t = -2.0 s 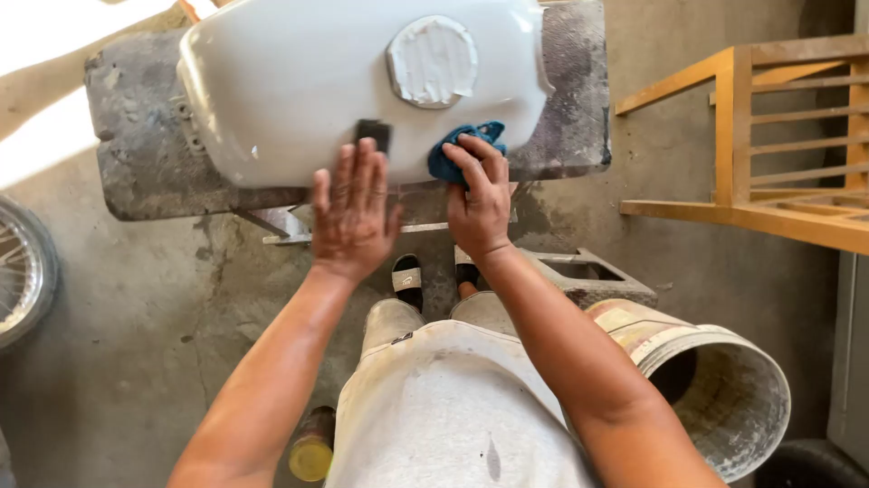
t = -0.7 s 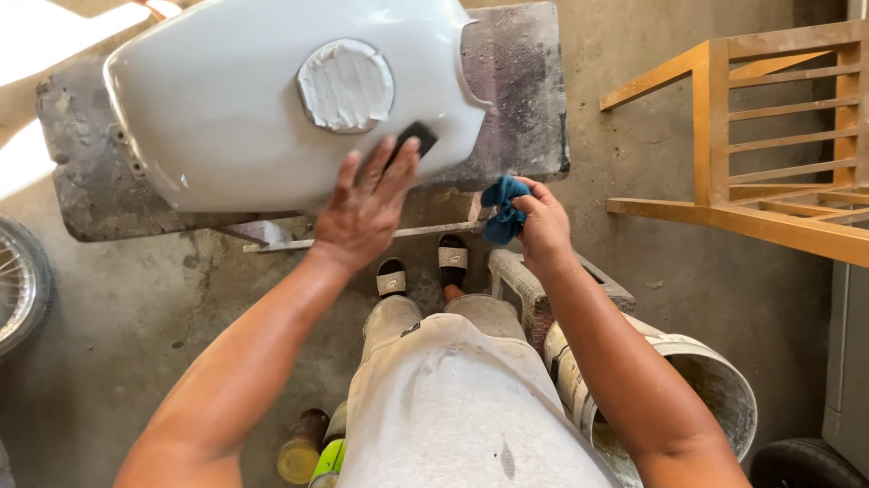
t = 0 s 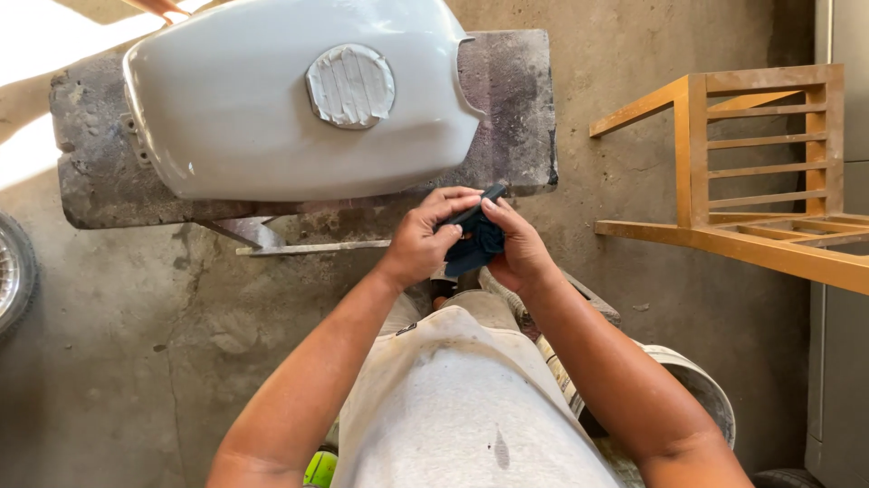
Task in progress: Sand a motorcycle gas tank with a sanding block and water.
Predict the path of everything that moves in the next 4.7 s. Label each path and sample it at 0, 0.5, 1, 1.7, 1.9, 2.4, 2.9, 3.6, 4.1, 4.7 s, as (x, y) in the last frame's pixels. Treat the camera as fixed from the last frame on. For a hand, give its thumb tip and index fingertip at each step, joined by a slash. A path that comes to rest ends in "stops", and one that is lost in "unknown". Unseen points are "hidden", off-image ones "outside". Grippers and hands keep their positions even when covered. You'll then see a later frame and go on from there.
dark sanding block: (472, 210) (462, 193) (502, 182) (444, 111) (474, 118) (453, 114) (472, 126) (441, 138) (420, 199) (420, 276)
blue cloth: (477, 244) (460, 227) (395, 137) (425, 46) (433, 48) (435, 43) (430, 51) (429, 54) (421, 150) (230, 215)
left hand: (458, 233)/(482, 203) (459, 247)/(457, 233) (378, 159)/(376, 157) (399, 70)/(432, 20) (403, 72)/(431, 26) (405, 68)/(434, 20) (401, 75)/(430, 27) (404, 80)/(431, 33) (389, 178)/(406, 149) (203, 208)/(214, 203)
right hand: (492, 197)/(474, 196) (485, 182)/(482, 184) (509, 163)/(518, 165) (442, 126)/(448, 95) (467, 126)/(474, 107) (452, 130)/(463, 100) (469, 127)/(476, 113) (438, 145)/(451, 125) (419, 198)/(412, 192) (445, 264)/(436, 259)

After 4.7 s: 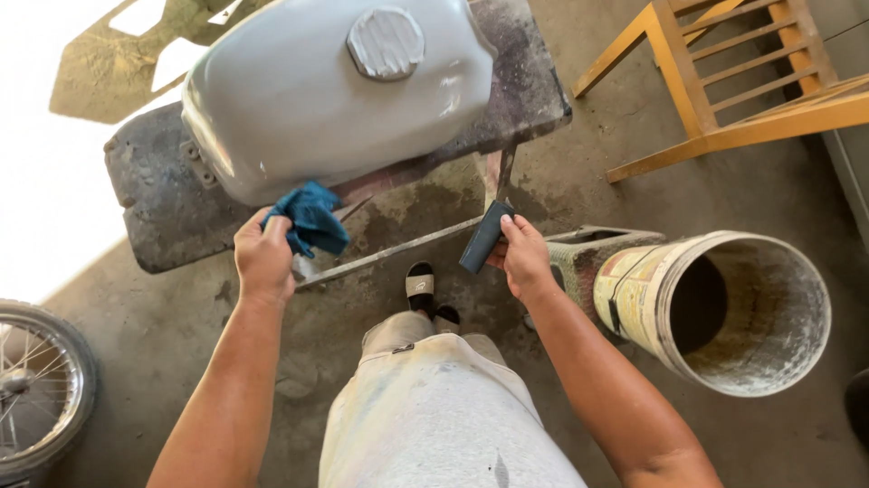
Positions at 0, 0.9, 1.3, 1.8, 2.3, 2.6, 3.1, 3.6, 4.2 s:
dark sanding block: (486, 237) (441, 190) (325, 163) (379, 160) (346, 168) (412, 153) (381, 169) (333, 184) (379, 155)
blue cloth: (310, 220) (311, 102) (305, 58) (308, 59) (306, 55) (311, 57) (304, 59) (301, 61) (305, 68)
left hand: (285, 218)/(294, 211) (313, 144)/(324, 92) (305, 101)/(324, 44) (307, 103)/(324, 46) (302, 99)/(319, 43) (305, 106)/(322, 51) (301, 105)/(317, 50) (297, 104)/(314, 50) (298, 111)/(314, 57)
right hand: (506, 217)/(496, 217) (444, 183)/(464, 172) (325, 166)/(344, 159) (389, 161)/(402, 157) (352, 170)/(367, 163) (412, 157)/(423, 151) (390, 165)/(407, 162) (353, 177)/(369, 170) (394, 144)/(389, 129)

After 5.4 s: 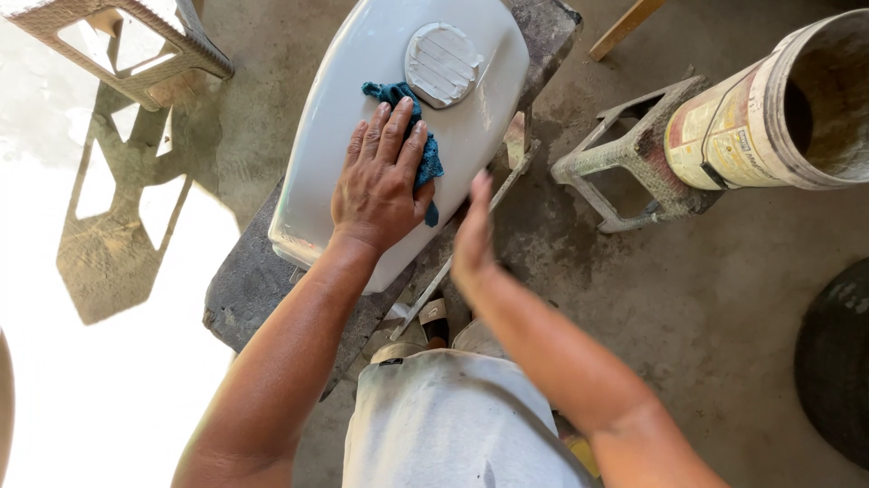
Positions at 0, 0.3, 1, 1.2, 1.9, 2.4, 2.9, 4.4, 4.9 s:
dark sanding block: (466, 206) (450, 223) (486, 182) (455, 217) (479, 191) (450, 223) (459, 210) (500, 170) (507, 138)
right hand: (490, 180)/(468, 170) (470, 221)/(469, 203) (509, 146)/(476, 142) (469, 224)/(474, 203) (486, 202)/(485, 182) (478, 212)/(481, 190) (462, 220)/(468, 202) (537, 134)/(475, 128) (496, 149)/(518, 125)

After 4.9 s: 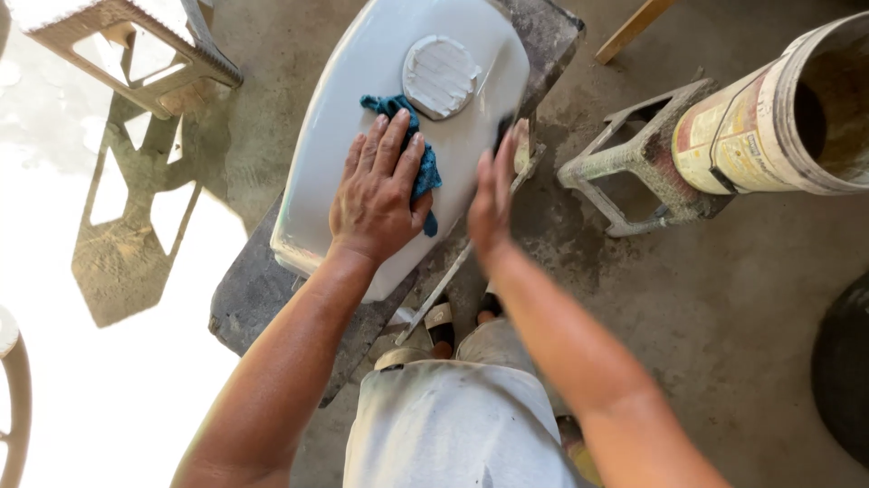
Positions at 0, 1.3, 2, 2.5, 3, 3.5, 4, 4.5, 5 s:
dark sanding block: (502, 137) (464, 154) (480, 114) (445, 180) (435, 207) (437, 179) (491, 129) (437, 139) (361, 155)
blue cloth: (413, 152) (404, 147) (405, 144) (403, 148) (371, 132) (336, 181) (343, 186) (330, 217) (329, 244)
left hand: (423, 189)/(417, 132) (421, 190)/(411, 140) (418, 189)/(409, 142) (418, 190)/(407, 140) (382, 177)/(374, 144) (338, 215)/(335, 180) (341, 219)/(342, 184) (350, 246)/(330, 208) (356, 266)/(319, 231)
right hand: (491, 150)/(515, 122) (446, 219)/(468, 153) (460, 171)/(489, 109) (431, 247)/(451, 178) (401, 275)/(412, 202) (419, 240)/(423, 177) (453, 198)/(470, 134) (413, 210)/(428, 132) (345, 229)/(340, 155)

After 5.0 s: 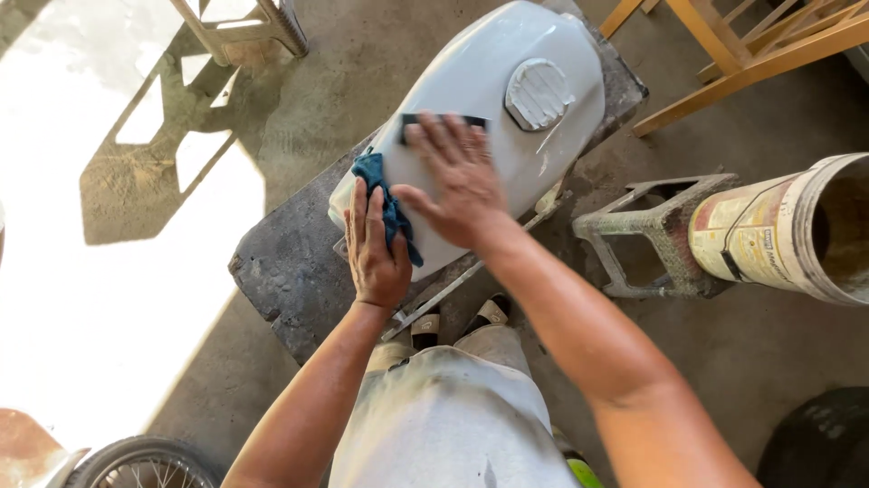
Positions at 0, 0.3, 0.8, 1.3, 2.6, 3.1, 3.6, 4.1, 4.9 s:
dark sanding block: (443, 130) (489, 205) (465, 202) (523, 182) (432, 175) (499, 57) (462, 140) (457, 247) (381, 207)
blue cloth: (382, 201) (382, 203) (381, 204) (401, 191) (393, 243) (381, 244) (409, 265) (424, 314) (404, 371)
left hand: (397, 229)/(378, 185) (395, 236)/(371, 192) (402, 242)/(376, 199) (421, 229)/(407, 186) (399, 244)/(367, 235) (398, 250)/(367, 243) (439, 269)/(410, 268) (423, 324)/(408, 313) (398, 375)/(387, 357)
right hand: (403, 191)/(423, 125) (459, 264)/(473, 205) (448, 265)/(448, 204) (508, 229)/(527, 180) (465, 233)/(417, 193) (516, 87)/(483, 69) (497, 185)/(459, 135) (480, 294)/(440, 258) (389, 264)/(360, 220)

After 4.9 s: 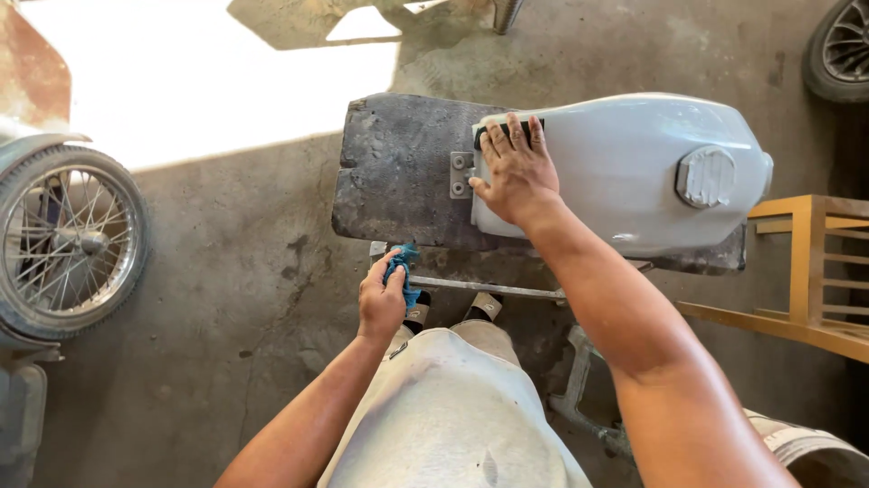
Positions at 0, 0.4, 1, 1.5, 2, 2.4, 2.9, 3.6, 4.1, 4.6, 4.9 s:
dark sanding block: (508, 134) (495, 202) (512, 228) (552, 207) (601, 219) (629, 352) outside outside outside (752, 472) (754, 464)
blue cloth: (402, 272) (379, 284) (395, 266) (410, 253) (443, 266) (506, 314) (659, 465) outside hidden hidden hidden
left hand: (399, 267)/(401, 250) (376, 281)/(376, 264) (394, 264)/(395, 246) (411, 253)/(411, 235) (444, 260)/(450, 244) (513, 305)/(522, 298) (690, 472)/(697, 470) outside outside (755, 472)/(747, 470) (758, 468)/(747, 462)
right hand: (472, 180)/(484, 131) (476, 254)/(475, 206) (497, 271)/(491, 227) (526, 257)/(553, 215) (596, 254)/(598, 221) (639, 364)/(645, 332) outside outside outside (714, 459)/(735, 443) (655, 465)/(650, 457)

